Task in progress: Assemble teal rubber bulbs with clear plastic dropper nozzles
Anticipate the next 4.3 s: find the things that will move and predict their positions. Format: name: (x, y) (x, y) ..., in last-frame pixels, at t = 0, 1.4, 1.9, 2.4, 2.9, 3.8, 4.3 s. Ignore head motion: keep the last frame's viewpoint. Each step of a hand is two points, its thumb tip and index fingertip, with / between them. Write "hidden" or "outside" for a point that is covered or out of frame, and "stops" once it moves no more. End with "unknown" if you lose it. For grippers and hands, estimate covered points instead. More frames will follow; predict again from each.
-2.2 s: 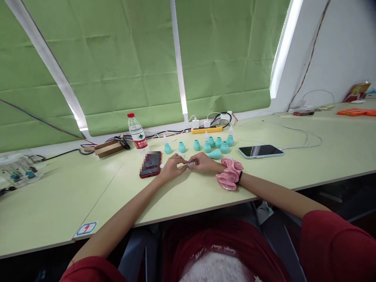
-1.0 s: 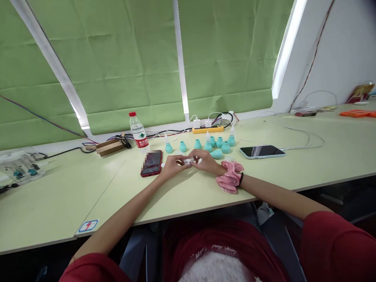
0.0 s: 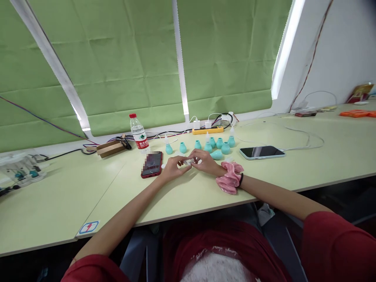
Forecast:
teal rubber bulb: (183, 148) (181, 143) (196, 159) (196, 163) (197, 152) (198, 154) (197, 159)
clear plastic dropper nozzle: (189, 162) (181, 155) (187, 158) (189, 163) (189, 151) (189, 154) (188, 158)
small clear nozzle tip: hidden hidden hidden hidden hidden (168, 163) (175, 157)
left hand: (191, 167)/(190, 160) (182, 156)/(183, 152) (185, 159)/(188, 159) (190, 164)/(191, 161) (179, 151)/(181, 144) (169, 167)/(169, 166) (174, 159)/(175, 159)
right hand: (193, 162)/(188, 161) (181, 144)/(182, 141) (195, 161)/(192, 157) (197, 165)/(195, 165) (192, 157)/(196, 157) (193, 158)/(194, 157) (193, 162)/(192, 161)

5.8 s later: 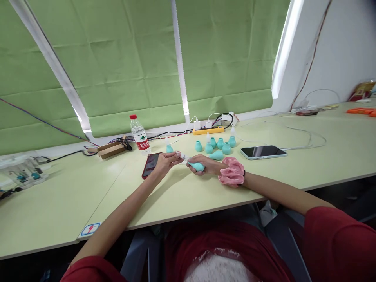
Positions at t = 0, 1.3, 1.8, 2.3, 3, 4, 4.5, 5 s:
teal rubber bulb: (198, 166) (182, 147) stops
clear plastic dropper nozzle: (186, 161) (182, 140) stops
small clear nozzle tip: (181, 156) (181, 136) stops
left hand: (180, 155)/(181, 154) (183, 138)/(183, 141) unknown
right hand: (189, 161)/(189, 166) (198, 162)/(197, 159) (198, 163)/(196, 159) (196, 166)/(192, 155) (196, 160)/(193, 156) (197, 162)/(191, 159) (192, 170)/(187, 163) (199, 162)/(196, 160)

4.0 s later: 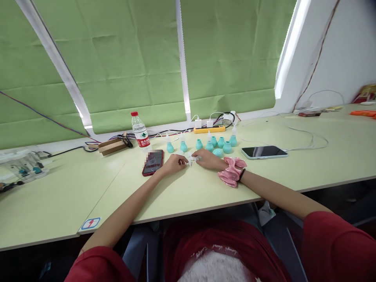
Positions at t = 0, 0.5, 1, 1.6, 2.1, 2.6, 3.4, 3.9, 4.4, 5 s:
clear plastic dropper nozzle: hidden hidden hidden hidden hidden hidden (180, 158) (186, 156) (188, 159) (189, 160)
left hand: (185, 165)/(188, 164) (185, 164)/(187, 164) (184, 163)/(187, 162) (183, 162)/(187, 160) (190, 164)/(189, 161) (191, 164)/(189, 161) (179, 161)/(181, 155) (186, 153)/(186, 149) (189, 156)/(190, 156) (188, 155)/(188, 159)
right hand: (198, 161)/(192, 158) (193, 168)/(187, 161) (199, 161)/(196, 159) (195, 159)/(193, 155) (192, 164)/(189, 162) (193, 165)/(191, 165) (195, 162)/(192, 161) (192, 158)/(191, 158) stops

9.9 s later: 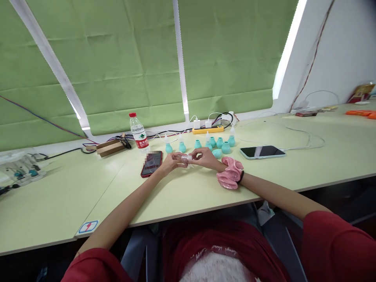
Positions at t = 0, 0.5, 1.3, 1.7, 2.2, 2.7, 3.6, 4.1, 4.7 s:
teal rubber bulb: (217, 154) (209, 155) (198, 157) (198, 158) (202, 149) (201, 152) (199, 155) (199, 157) (201, 161)
clear plastic dropper nozzle: (187, 157) (186, 159) (189, 157) (190, 159) (194, 148) (192, 152) (190, 155) stops
left hand: (186, 161)/(188, 157) (187, 162)/(187, 158) (188, 161)/(187, 158) (192, 166)/(190, 159) (189, 167)/(194, 161) (185, 160)/(189, 155) (184, 155)/(185, 153) stops

